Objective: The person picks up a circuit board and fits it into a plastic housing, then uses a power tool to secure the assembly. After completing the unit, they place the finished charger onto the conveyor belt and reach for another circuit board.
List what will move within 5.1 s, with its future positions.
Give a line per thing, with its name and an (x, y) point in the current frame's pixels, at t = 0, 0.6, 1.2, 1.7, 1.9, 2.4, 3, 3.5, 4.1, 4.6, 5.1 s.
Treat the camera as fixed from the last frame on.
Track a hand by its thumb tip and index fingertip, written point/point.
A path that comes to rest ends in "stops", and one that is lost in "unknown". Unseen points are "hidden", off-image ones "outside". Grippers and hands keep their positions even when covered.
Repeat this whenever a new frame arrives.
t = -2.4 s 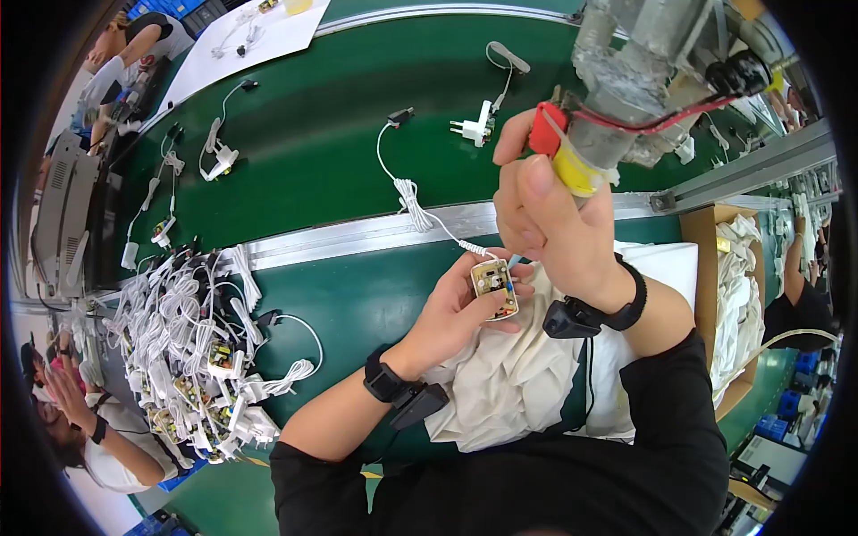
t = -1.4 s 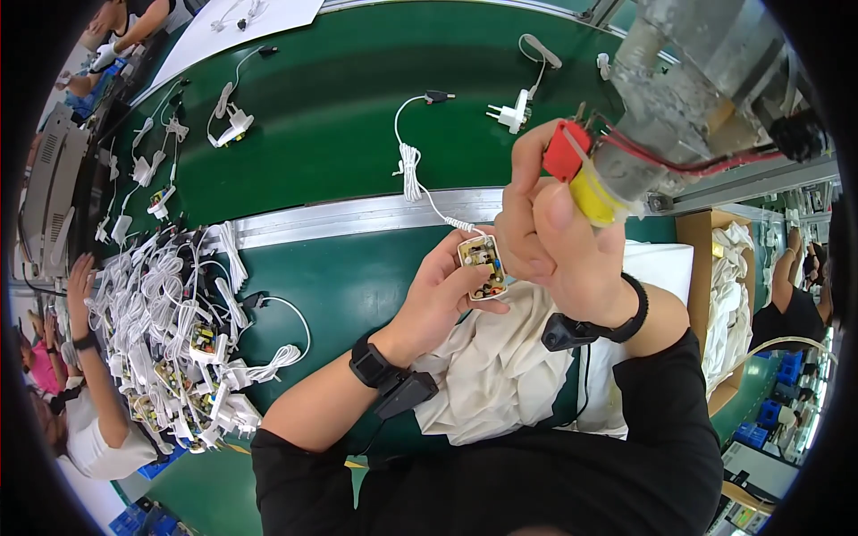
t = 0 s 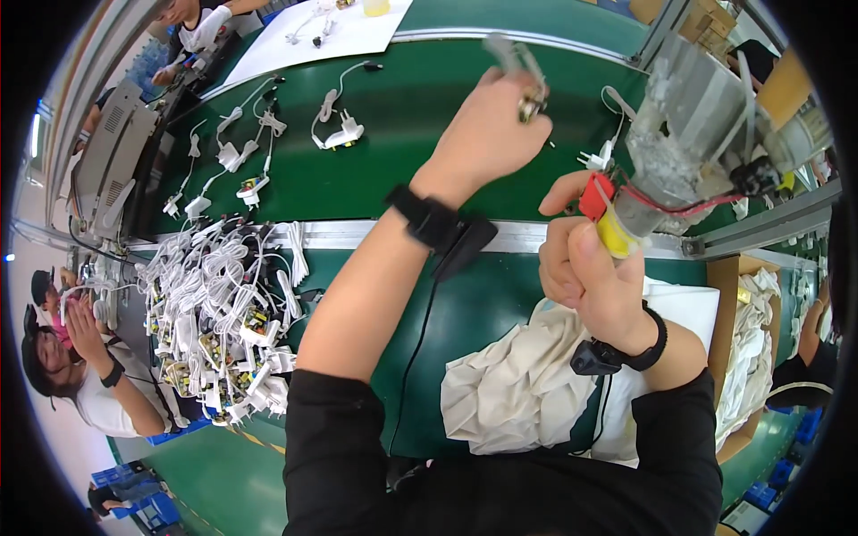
glue dispenser with red switch and yellow tape: (633, 214) (612, 225) (610, 224) (638, 180) (625, 186) (588, 205) (565, 213) (568, 200) (546, 205) (555, 213) (568, 212)
open white charger with cable: (531, 105) (520, 138) stops
open white charger with cable: (345, 133) (355, 139) (364, 144) (500, 276) (499, 306) (480, 318) (435, 294) (423, 290) (415, 296) (415, 232) (416, 168)
open white charger with cable: (251, 190) (251, 190) (251, 190) (251, 190) (251, 190) (251, 190) (251, 190) (251, 190) (251, 190) (251, 190) (319, 201)
left hand: (541, 119)/(532, 98) (403, 96)/(379, 83) (377, 151)/(375, 151) (518, 285)/(522, 258) (521, 306)/(527, 271) (517, 325)/(532, 292) (486, 289)/(502, 263) (484, 280)/(506, 260) (485, 277)/(511, 256) (493, 142)/(485, 114) (360, 186)/(350, 180)
right hand: (588, 221)/(549, 202) (556, 237)/(533, 215) (549, 238)/(528, 215) (585, 176)/(549, 173) unknown

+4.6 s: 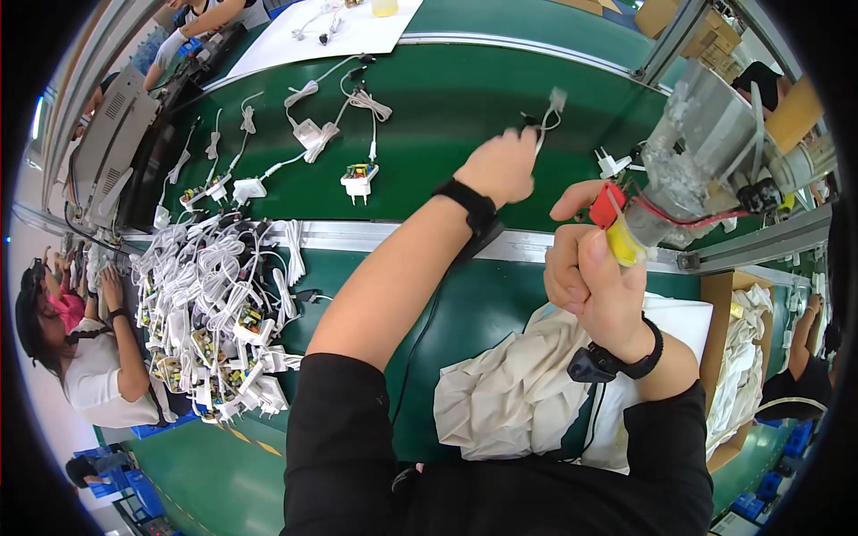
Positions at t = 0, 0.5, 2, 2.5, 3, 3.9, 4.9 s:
glue dispenser with red switch and yellow tape: (643, 225) (647, 226) (652, 240) (643, 238) (626, 234) (640, 236) (651, 217)
open white charger with cable: (539, 227) (542, 177) (542, 177) (542, 177) (542, 177) hidden hidden
open white charger with cable: (358, 180) (402, 189) (524, 306) (520, 303) (520, 303) (556, 186) (556, 186)
open white charger with cable: (248, 190) (248, 190) (248, 190) (248, 190) (248, 190) (248, 190) (511, 340)
left hand: (536, 161)/(532, 136) (408, 184)/(395, 177) (529, 310)/(541, 281) (522, 299)/(539, 276) (513, 289)/(540, 274) (425, 163)/(421, 147) (525, 334)/(535, 308)
right hand: (598, 227)/(559, 209) (604, 225)/(567, 212) (591, 248)/(576, 226) (591, 248)/(561, 224) (583, 258)/(545, 225) (582, 239)/(550, 216) (595, 206)/(561, 195)

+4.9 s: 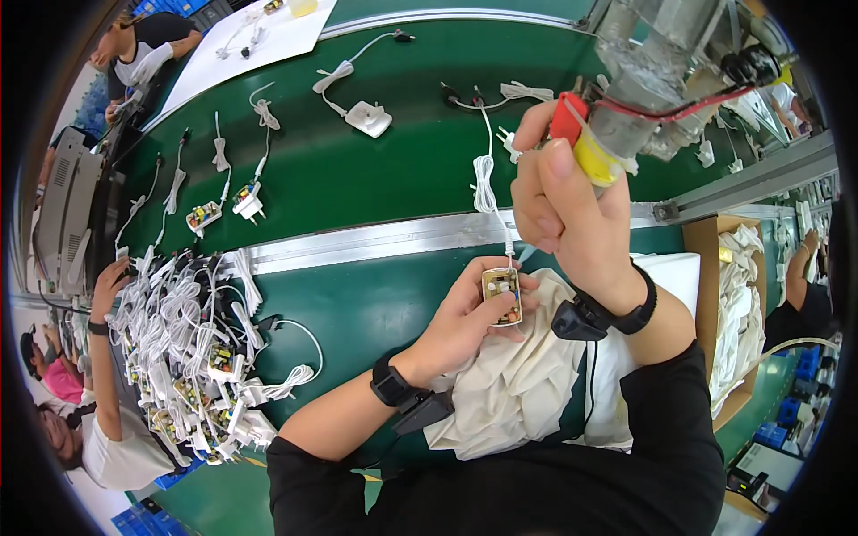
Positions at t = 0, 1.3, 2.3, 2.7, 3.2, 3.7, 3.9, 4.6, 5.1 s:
glue dispenser with red switch and yellow tape: (614, 137) (554, 139) (587, 136) (606, 139) (606, 137) (621, 119) (603, 123) (589, 133) (564, 139)
open white charger with cable: (501, 296) (403, 249) (494, 8) hidden hidden hidden hidden hidden hidden
open white charger with cable: (367, 118) (367, 118) (367, 118) (367, 118) (409, 110) (482, 283) (483, 294) (450, 276) (429, 259)
left hand: (514, 294)/(517, 266) (447, 251)/(467, 225) (533, 43)/(530, 21) (522, 119)/(499, 90) (437, 128)/(415, 108) (493, 277)/(501, 247) (501, 291)/(510, 256) (471, 278)/(485, 243) (452, 256)/(472, 226)
right hand: (556, 134)/(520, 136) (466, 171)/(454, 161) (515, 142)/(469, 142) (534, 153)/(498, 141) (532, 139)/(497, 133) (553, 116)/(513, 123) (536, 122)/(497, 127) (505, 149)/(480, 144) (479, 167)/(467, 156)

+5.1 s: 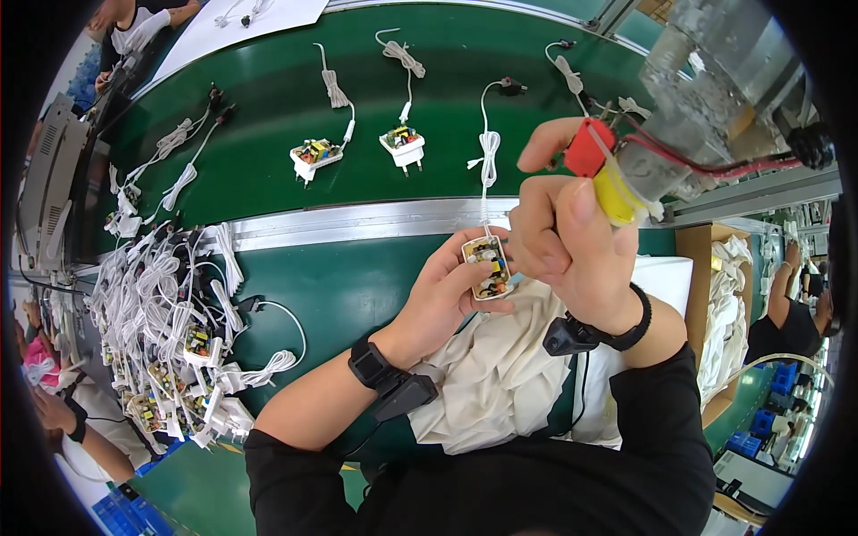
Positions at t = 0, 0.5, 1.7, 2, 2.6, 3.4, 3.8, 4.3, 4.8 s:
glue dispenser with red switch and yellow tape: (638, 173) (635, 180) (686, 176) (680, 168) (670, 156) (655, 146) (640, 153) (666, 148) (699, 157)
open white charger with cable: (402, 145) (402, 145) (504, 142) (495, 198) (532, 287) (482, 254) (485, 254) (508, 160) hidden
left hand: (487, 262)/(506, 233) (488, 248)/(518, 232) (497, 135)/(483, 137) (494, 198)/(497, 184) (529, 289)/(537, 249) (485, 249)/(498, 216) (471, 235)/(509, 216) (522, 185)/(538, 154) (612, 166)/(600, 141)
right hand: (567, 188)/(541, 171) (581, 196)/(524, 169) (638, 169)/(584, 157) (631, 158)/(584, 147) (620, 139)/(574, 141) (566, 147)/(528, 136) (573, 161)/(505, 139) (599, 147)/(508, 118) (615, 155)/(561, 134)

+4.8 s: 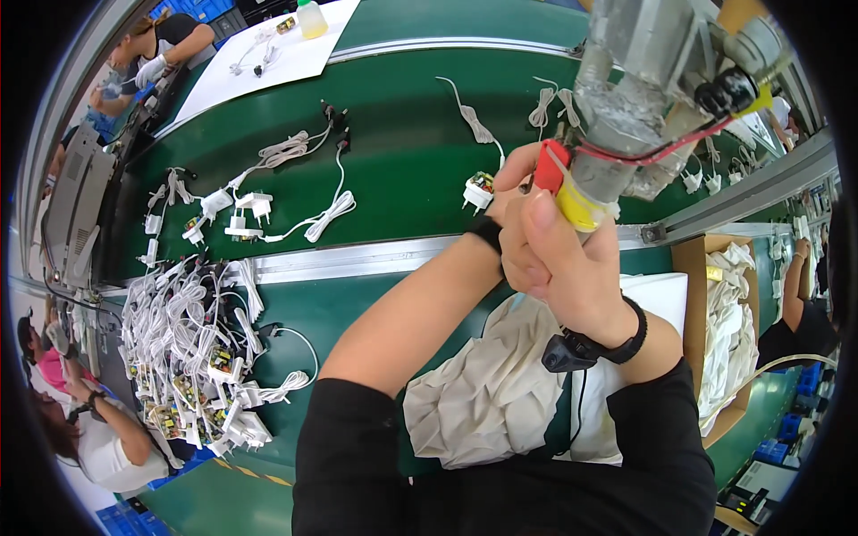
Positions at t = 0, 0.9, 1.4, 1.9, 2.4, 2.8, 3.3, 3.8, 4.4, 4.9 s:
glue dispenser with red switch and yellow tape: (597, 181) (597, 170) (580, 166) (550, 168) (514, 171) (516, 160) (531, 159) (502, 160) (469, 163) (480, 154)
open white charger with cable: (480, 190) (494, 301) (476, 291) (426, 264) (395, 257) (400, 257) hidden hidden hidden hidden
tangled bunch of white chargers: (239, 210) (239, 210) (239, 210) (239, 210) (239, 210) (239, 210) (239, 210) (239, 210) (294, 168) (286, 191)
left hand: (582, 202)/(574, 182) (503, 309)/(513, 277) (494, 312)/(506, 275) (458, 278)/(473, 247) (436, 256)/(473, 248) (440, 255)/(475, 244) (493, 181)/(502, 139) (326, 216)/(336, 201) (389, 173)/(362, 132) (331, 116)/(323, 117)
right hand: (526, 194)/(506, 185) (544, 169)/(518, 171) (527, 163)/(501, 168) unknown

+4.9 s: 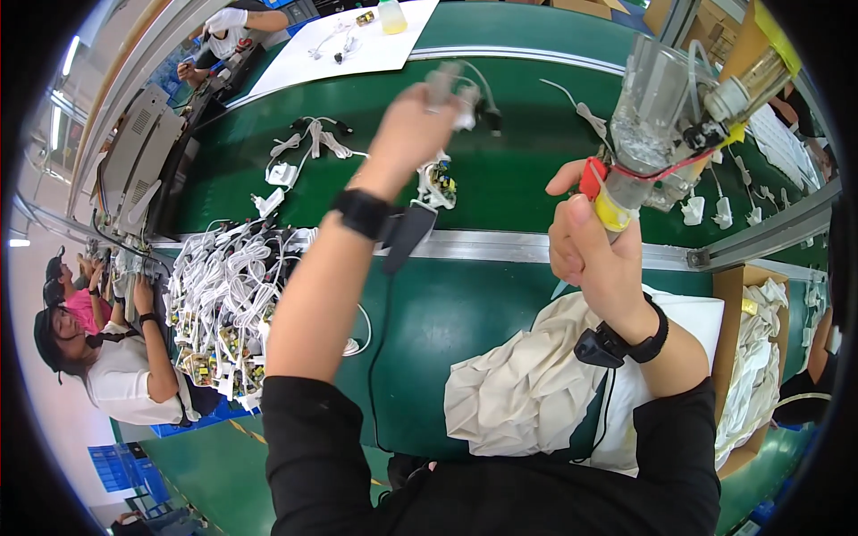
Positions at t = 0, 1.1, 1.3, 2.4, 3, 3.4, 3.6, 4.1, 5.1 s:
open white charger with cable: (348, 183) (348, 183) (348, 183) (542, 313) (538, 285) (538, 281) (549, 275) (548, 267) (555, 182)
open white charger with cable: (268, 202) (268, 202) (268, 202) (268, 202) (268, 202) (268, 202) (268, 202) (268, 202) (444, 183)
left hand: (458, 106)/(444, 102) (227, 246)/(197, 220) (348, 184)/(321, 185) (548, 329)/(559, 295) (535, 299)/(546, 270) (536, 296)/(549, 268) (538, 287)/(558, 268) (537, 277)/(556, 260) (439, 198)/(438, 187)
right hand: (576, 191)/(553, 190) (572, 199)/(549, 202) (567, 195)/(542, 200) (592, 187)/(569, 192) (596, 202)/(567, 201) (587, 205)/(568, 201) (597, 208)/(568, 202) (601, 200)/(566, 189) (581, 198)/(556, 195)

